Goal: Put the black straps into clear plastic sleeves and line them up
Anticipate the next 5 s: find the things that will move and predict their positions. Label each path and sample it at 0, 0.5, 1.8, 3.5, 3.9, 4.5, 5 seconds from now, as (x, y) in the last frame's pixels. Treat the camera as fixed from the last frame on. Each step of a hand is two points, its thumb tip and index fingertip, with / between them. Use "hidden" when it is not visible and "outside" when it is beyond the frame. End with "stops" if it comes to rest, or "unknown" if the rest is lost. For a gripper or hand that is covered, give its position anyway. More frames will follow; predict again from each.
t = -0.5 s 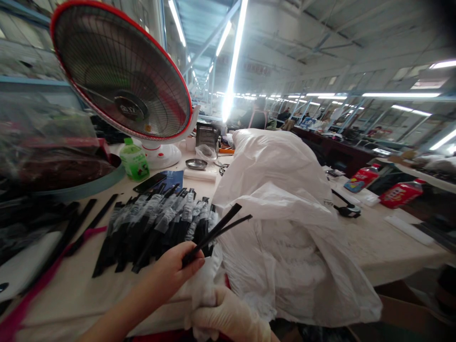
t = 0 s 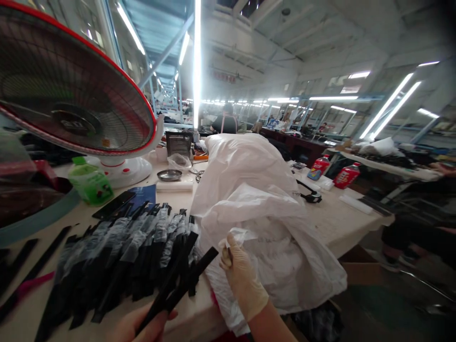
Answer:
black strap: hidden hidden (175, 269) (159, 255) stops
black strap: hidden hidden (157, 273) (156, 271) (169, 294) (157, 303) (136, 313)
clear plastic sleeves: (234, 242) (240, 242) (200, 274) (180, 292) (189, 283) (203, 270) (213, 264)
right hand: (229, 235)/(225, 248) (214, 241)/(211, 252) (187, 266)/(180, 267) (173, 281)/(164, 272) unknown

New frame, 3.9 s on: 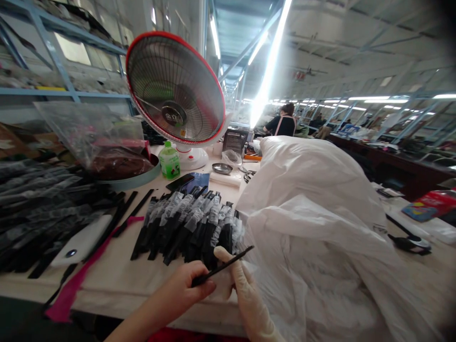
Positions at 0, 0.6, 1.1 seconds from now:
black strap: (221, 267) (210, 269) (195, 268)
clear plastic sleeves: (239, 267) (252, 262) (263, 261)
left hand: (212, 282)/(202, 290) (201, 277)/(207, 272) (204, 273)/(204, 260)

